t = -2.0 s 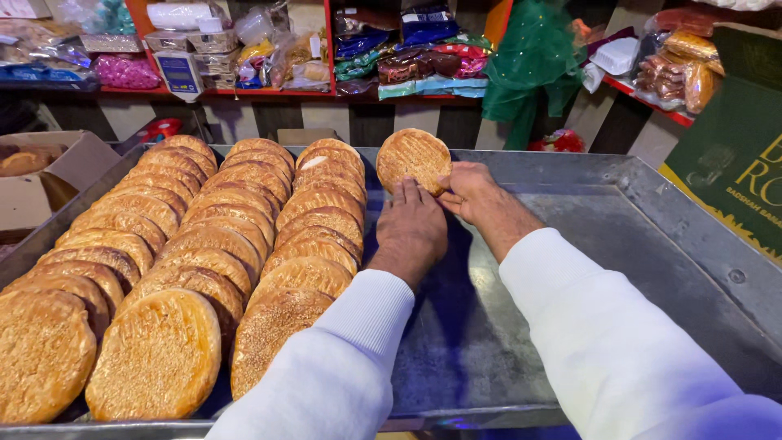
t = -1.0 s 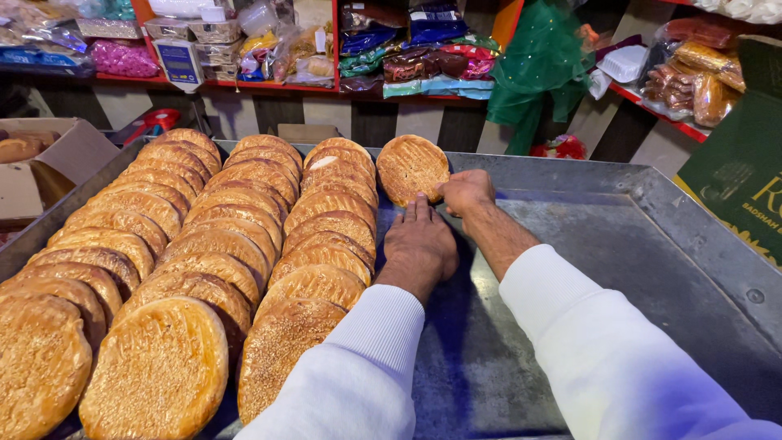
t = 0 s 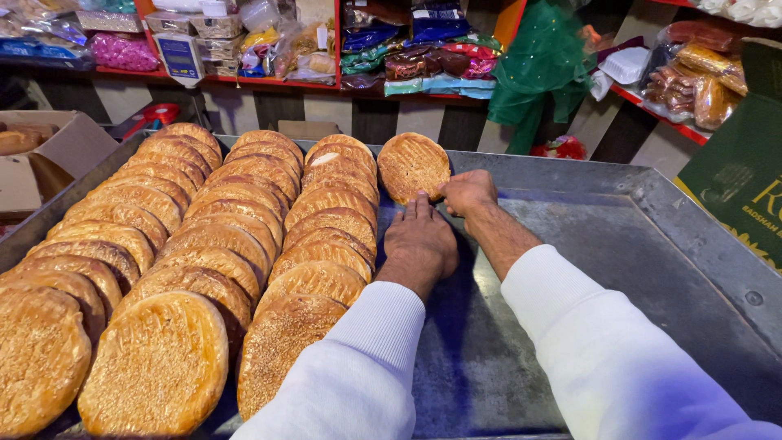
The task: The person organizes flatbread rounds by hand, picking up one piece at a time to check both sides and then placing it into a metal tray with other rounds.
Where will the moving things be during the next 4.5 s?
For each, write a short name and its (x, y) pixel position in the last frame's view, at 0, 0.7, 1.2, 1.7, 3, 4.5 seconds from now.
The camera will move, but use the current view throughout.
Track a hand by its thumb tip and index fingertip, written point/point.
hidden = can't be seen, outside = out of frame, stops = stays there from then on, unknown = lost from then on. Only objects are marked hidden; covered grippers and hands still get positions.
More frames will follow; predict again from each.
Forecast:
left hand: (435, 241)/(427, 208) (435, 241)/(427, 208) (437, 239)/(424, 206) (459, 209)/(450, 199) (498, 296)/(510, 282) outside
right hand: (440, 187)/(446, 184) (439, 186)/(442, 186) (445, 184)/(449, 184) (479, 173)/(478, 169) (570, 294)/(547, 273) outside

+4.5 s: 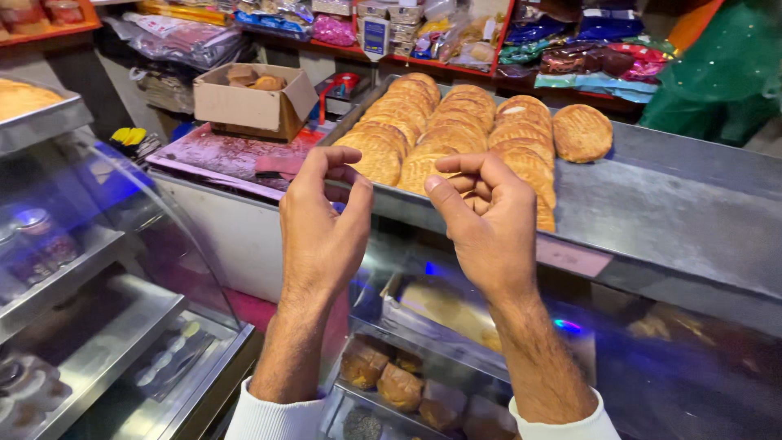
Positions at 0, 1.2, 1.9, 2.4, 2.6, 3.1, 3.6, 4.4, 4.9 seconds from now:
left hand: (361, 182)/(356, 157) outside outside outside outside outside outside outside outside
right hand: (433, 183)/(440, 169) outside outside outside outside outside outside outside outside

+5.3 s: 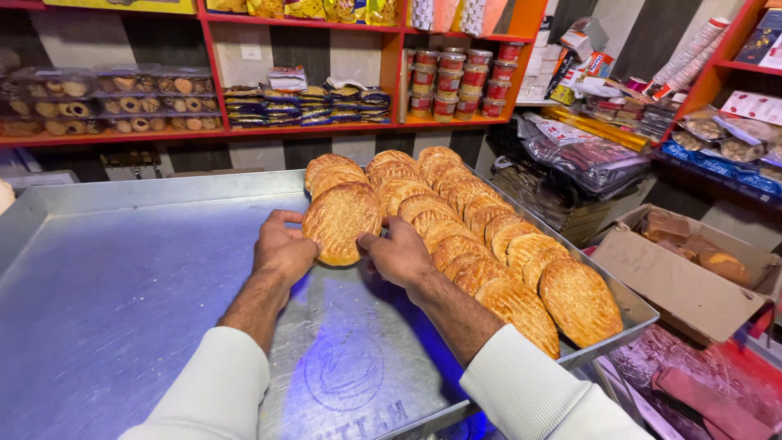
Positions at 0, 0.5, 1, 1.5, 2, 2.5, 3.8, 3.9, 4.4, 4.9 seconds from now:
round sesame flatbread: (342, 224) (341, 219) (345, 206) (346, 200) (343, 201) (339, 201) (494, 359) (510, 383) outside outside
left hand: (318, 251)/(304, 223) (314, 208)/(304, 191) (335, 214)/(319, 191) (351, 218)/(326, 180) (332, 215)/(306, 179) (326, 214)/(298, 177) (466, 407)/(380, 301) outside/(390, 323) outside outside
right hand: (356, 241)/(366, 240) (364, 217)/(368, 218) (372, 207)/(374, 205) (369, 208)/(378, 203) (359, 209)/(365, 203) (360, 211)/(367, 202) (551, 401)/(529, 335) (566, 432)/(543, 359) outside outside

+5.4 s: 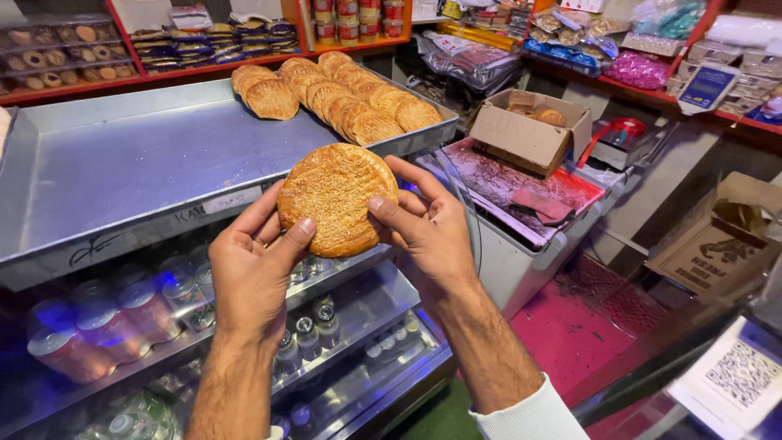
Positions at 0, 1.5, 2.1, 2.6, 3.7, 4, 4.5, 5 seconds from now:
round sesame flatbread: (337, 200) outside hidden hidden outside outside outside outside
left hand: (317, 222)/(286, 180) outside unknown
right hand: (368, 202)/(387, 163) outside unknown

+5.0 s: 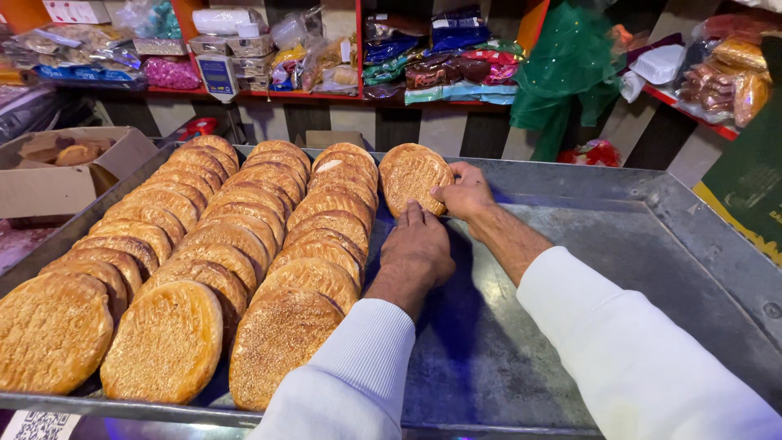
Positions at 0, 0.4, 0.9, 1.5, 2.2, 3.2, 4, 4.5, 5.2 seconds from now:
left hand: (443, 258)/(422, 212) (445, 260)/(418, 214) (450, 261)/(418, 216) (446, 263)/(417, 216) (444, 256)/(419, 216) (449, 201)/(455, 200) (449, 226)/(440, 262) (454, 296)/(448, 281) (161, 432)/(180, 426)
right hand: (430, 189)/(440, 172) (430, 195)/(452, 172) (431, 198)/(452, 181) (435, 194)/(457, 178) (446, 188)/(469, 176) (504, 181)/(494, 179) (538, 228)/(528, 267) (517, 299)/(505, 249) (292, 370)/(291, 349)

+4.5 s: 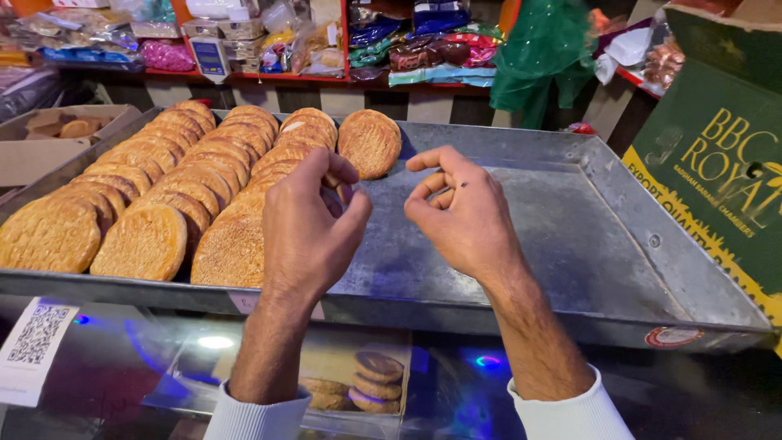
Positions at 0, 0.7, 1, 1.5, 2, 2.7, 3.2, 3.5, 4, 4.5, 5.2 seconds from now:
left hand: (358, 196)/(354, 185) (131, 249)/(145, 250) outside outside unknown
right hand: (415, 207)/(411, 171) (222, 221)/(223, 212) outside outside outside outside outside outside outside outside outside

